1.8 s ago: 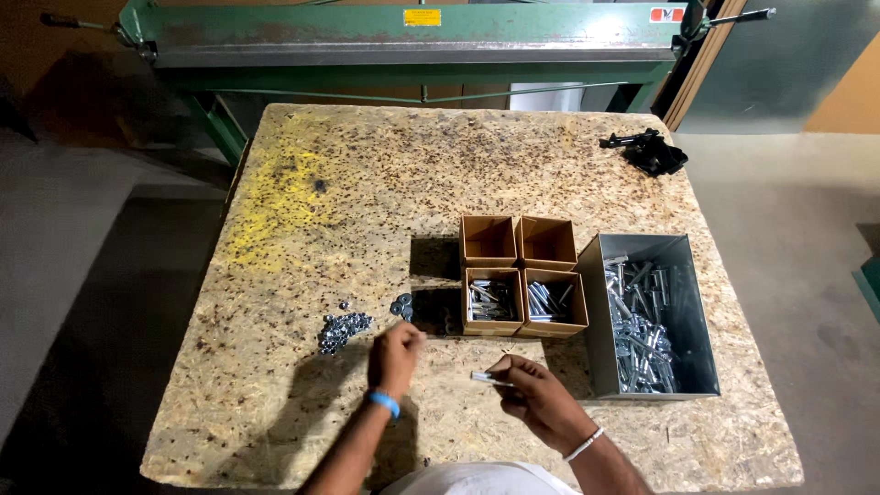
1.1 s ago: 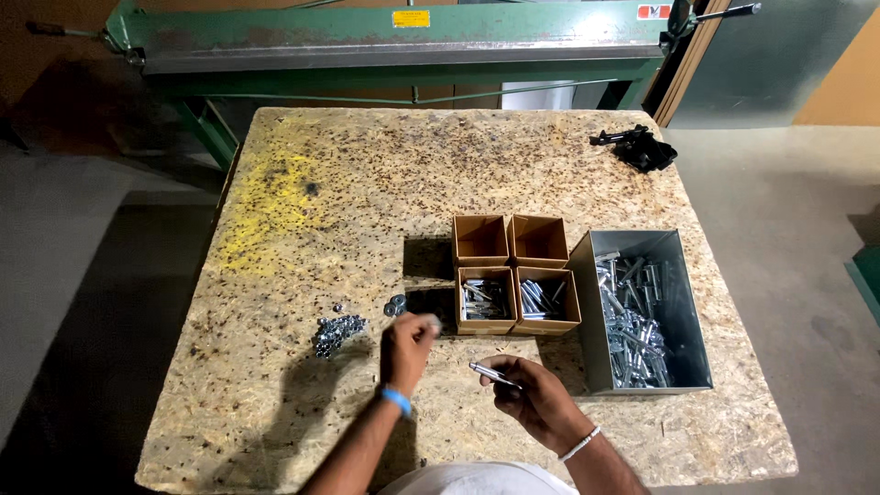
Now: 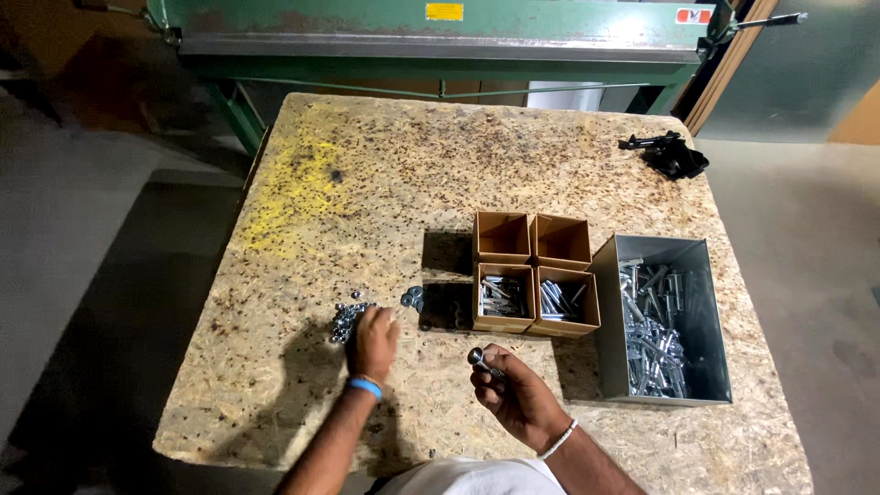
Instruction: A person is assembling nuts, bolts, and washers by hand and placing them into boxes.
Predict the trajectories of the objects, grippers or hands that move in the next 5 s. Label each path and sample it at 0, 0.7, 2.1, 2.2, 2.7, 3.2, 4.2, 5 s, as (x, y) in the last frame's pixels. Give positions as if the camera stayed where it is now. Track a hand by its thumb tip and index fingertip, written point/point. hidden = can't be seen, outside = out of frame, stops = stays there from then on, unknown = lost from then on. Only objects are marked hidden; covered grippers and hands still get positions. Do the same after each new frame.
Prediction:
silver bolt with sleeve: (490, 367) (502, 361) (495, 370) (495, 370) (493, 364) (494, 357) (502, 367) (591, 333)
small hex nut: hidden hidden (477, 370) (478, 371) (475, 365) (472, 353) (476, 363) hidden
left hand: (395, 324)/(396, 307) (410, 321)/(411, 318) (478, 371)/(480, 360) (479, 373)/(481, 362) (475, 367)/(477, 355) (466, 352)/(465, 352) (474, 362)/(459, 376) (494, 359)/(494, 334)
right hand: (486, 358)/(489, 361) (500, 355)/(503, 362) (491, 366)/(495, 374) (491, 368)/(495, 376) (487, 363)/(490, 369) (485, 360)/(486, 361) (487, 369)/(489, 369) (590, 344)/(588, 334)

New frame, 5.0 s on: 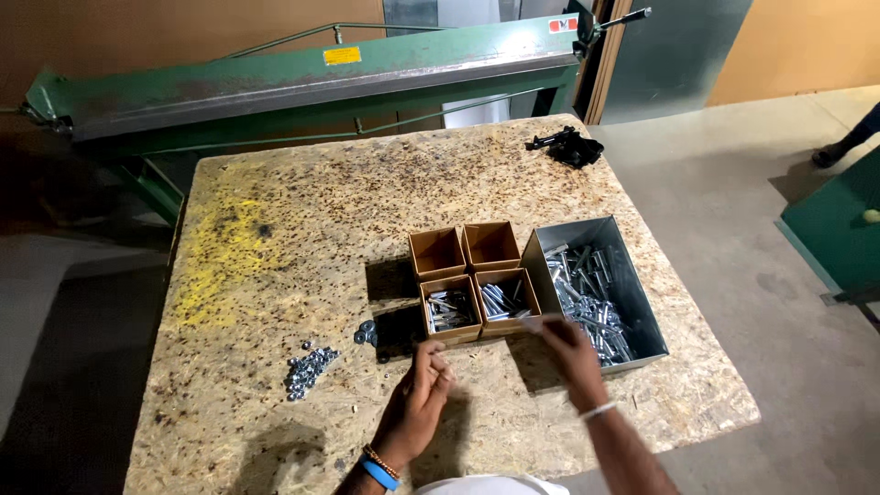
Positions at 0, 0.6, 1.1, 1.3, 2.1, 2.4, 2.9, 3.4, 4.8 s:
silver bolt: hidden hidden hidden hidden (540, 328) (522, 328) (502, 324) (469, 360) (461, 365)
metal sleeve tube: hidden hidden hidden hidden hidden hidden (441, 308) (419, 377) (464, 365)
left hand: (449, 373)/(445, 349) (423, 380)/(417, 365) (404, 394)/(395, 382) (399, 395)/(393, 383) (453, 309)/(455, 307) (436, 313)/(458, 308) (445, 315)/(455, 305) (429, 378)/(431, 372) (383, 360)/(384, 355)
right hand: (537, 335)/(535, 325) (555, 308)/(559, 287) (524, 276)/(527, 278) (520, 281)/(525, 275) (547, 310)/(531, 304) (526, 333)/(517, 327) (512, 328)/(509, 330) (462, 362)/(461, 361) (470, 364)/(468, 367)

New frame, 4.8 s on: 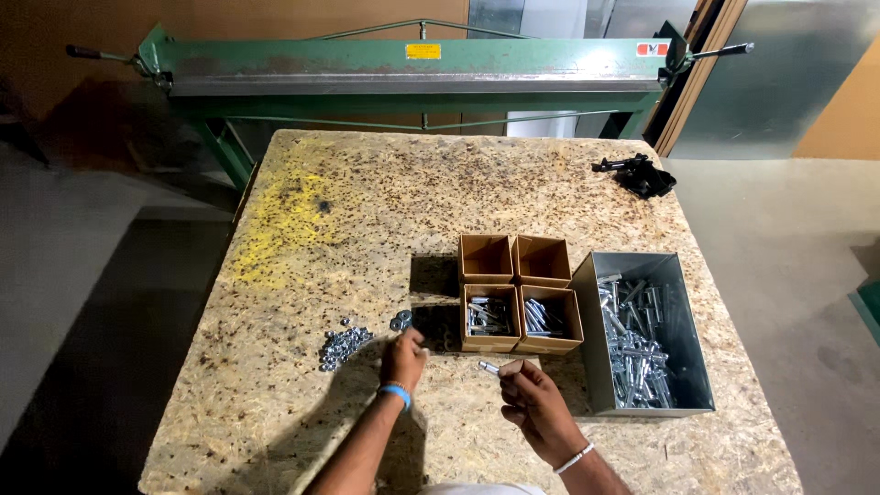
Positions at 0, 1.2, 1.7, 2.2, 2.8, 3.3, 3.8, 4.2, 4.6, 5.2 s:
silver bolt: (496, 371) (461, 380) (470, 383) (459, 383) (465, 392) (472, 390) (476, 378) (477, 372) (477, 364) (481, 353)
metal sleeve tube: (499, 373) (463, 381) (471, 384) (460, 383) (464, 392) (470, 390) (474, 378) (474, 372) (475, 363) (478, 353)
flat metal washer: hidden (450, 373) (458, 376) (450, 384) (447, 392) (457, 390) (461, 376) (463, 370) (464, 360) (467, 351)
small hex nut: hidden hidden hidden (435, 384) (441, 393) (451, 392) (458, 376) (461, 369) (460, 359) (463, 351)
left hand: (416, 350)/(417, 346) (352, 359)/(351, 342) (344, 356)/(352, 347) (436, 391)/(434, 377) (445, 397)/(444, 385) (455, 394)/(459, 387) (460, 378)/(462, 363) (461, 373)/(467, 358) (459, 360)/(462, 344) (458, 339)/(458, 342)
right hand: (505, 372)/(503, 375) (462, 376)/(467, 380) (471, 381)/(478, 384) (468, 384)/(475, 391) (465, 392)/(475, 398) (476, 384)/(480, 396) (485, 376)/(487, 385) (486, 371)/(487, 379) (485, 364)/(489, 371) (483, 354)/(490, 354)

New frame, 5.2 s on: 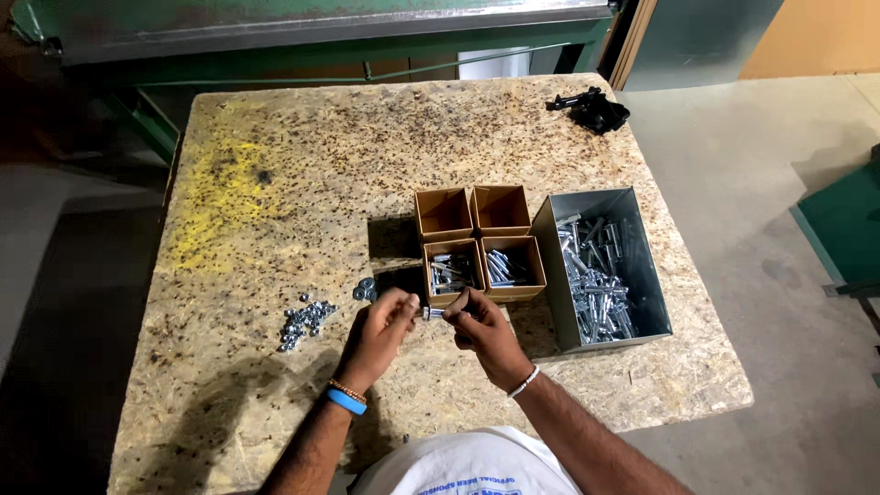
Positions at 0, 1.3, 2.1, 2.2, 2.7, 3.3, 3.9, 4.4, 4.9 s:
silver bolt: hidden hidden hidden hidden hidden hidden hidden (494, 303) (457, 330)
metal sleeve tube: hidden hidden hidden hidden hidden hidden hidden (426, 318) (422, 337)
left hand: (417, 302)/(419, 304) (425, 320)/(419, 319) (378, 311)/(383, 317) (374, 314)/(380, 319) (362, 309)/(369, 327) (455, 267)/(449, 269) (470, 276)/(468, 268) (443, 310)/(442, 311) (435, 337)/(438, 328)
right hand: (444, 314)/(451, 313) (560, 268)/(560, 263) (507, 267)/(504, 260) (509, 268)/(506, 259) (510, 266)/(504, 261) (519, 268)/(516, 267) (505, 258)/(503, 261) (504, 295)/(499, 291) (458, 325)/(458, 320)

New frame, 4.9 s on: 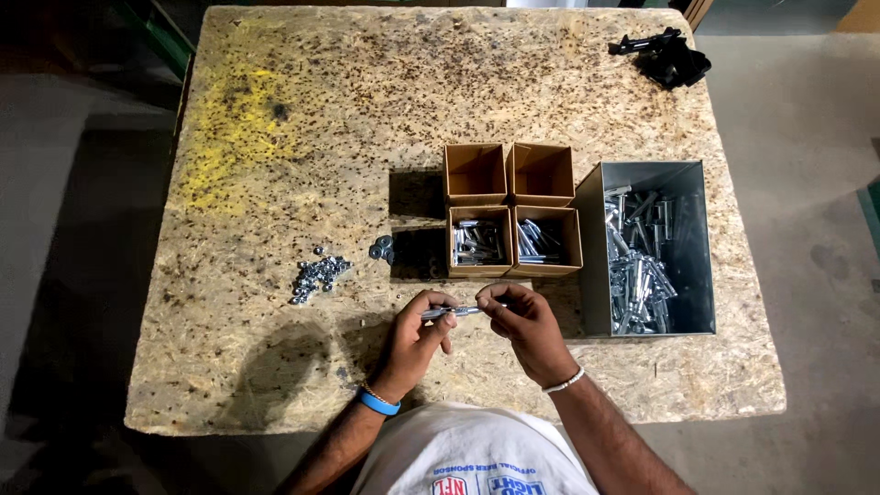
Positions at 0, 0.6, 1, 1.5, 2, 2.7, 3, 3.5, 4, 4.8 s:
silver bolt: (477, 308) (478, 292) (481, 289) (455, 300) (449, 289) (452, 290) stops
metal sleeve tube: (439, 312) (481, 294) (483, 291) (457, 301) (451, 290) (453, 292) hidden hidden hidden hidden
left hand: (453, 314)/(457, 303) (406, 272)/(405, 267) (402, 268)/(404, 258) (432, 297)/(439, 287) (378, 293)/(377, 276) (383, 283)/(382, 276) (435, 294)/(435, 279) (438, 290)/(438, 278) (442, 301)/(446, 268) (435, 287)/(434, 279)
right hand: (478, 302)/(479, 297) (481, 293)/(482, 295) (482, 290)/(484, 290) (455, 298)/(458, 300) (449, 285)/(451, 287) stops

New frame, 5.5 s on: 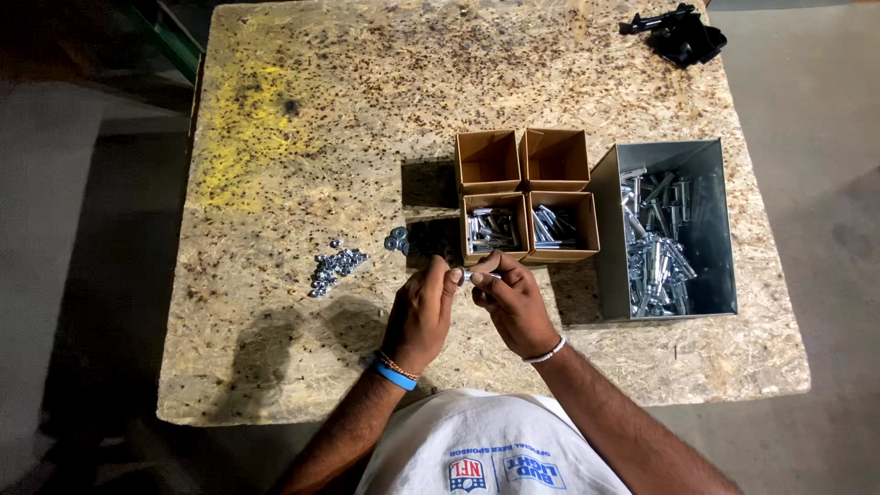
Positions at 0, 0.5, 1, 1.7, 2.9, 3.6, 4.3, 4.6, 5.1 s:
silver bolt: (480, 276) (480, 274) (479, 276) (485, 278) (662, 262) hidden hidden hidden hidden
silver bolt: hidden hidden hidden hidden hidden hidden (569, 245) (569, 260) (525, 269)
left hand: (457, 273)/(452, 283) (453, 274)/(454, 258) (441, 290)/(461, 269) (460, 273)/(461, 278) (462, 278)/(457, 267) (430, 279)/(431, 276) (489, 238)/(488, 232) (496, 246)/(488, 236) (497, 273)/(504, 259)
right hand: (472, 277)/(475, 274) (473, 276)/(479, 273) (473, 278)/(480, 275) (477, 281)/(485, 278) (649, 266)/(667, 248) (548, 219)/(541, 210) (573, 248)/(570, 236) (574, 262)/(567, 254) (528, 270)/(526, 270)

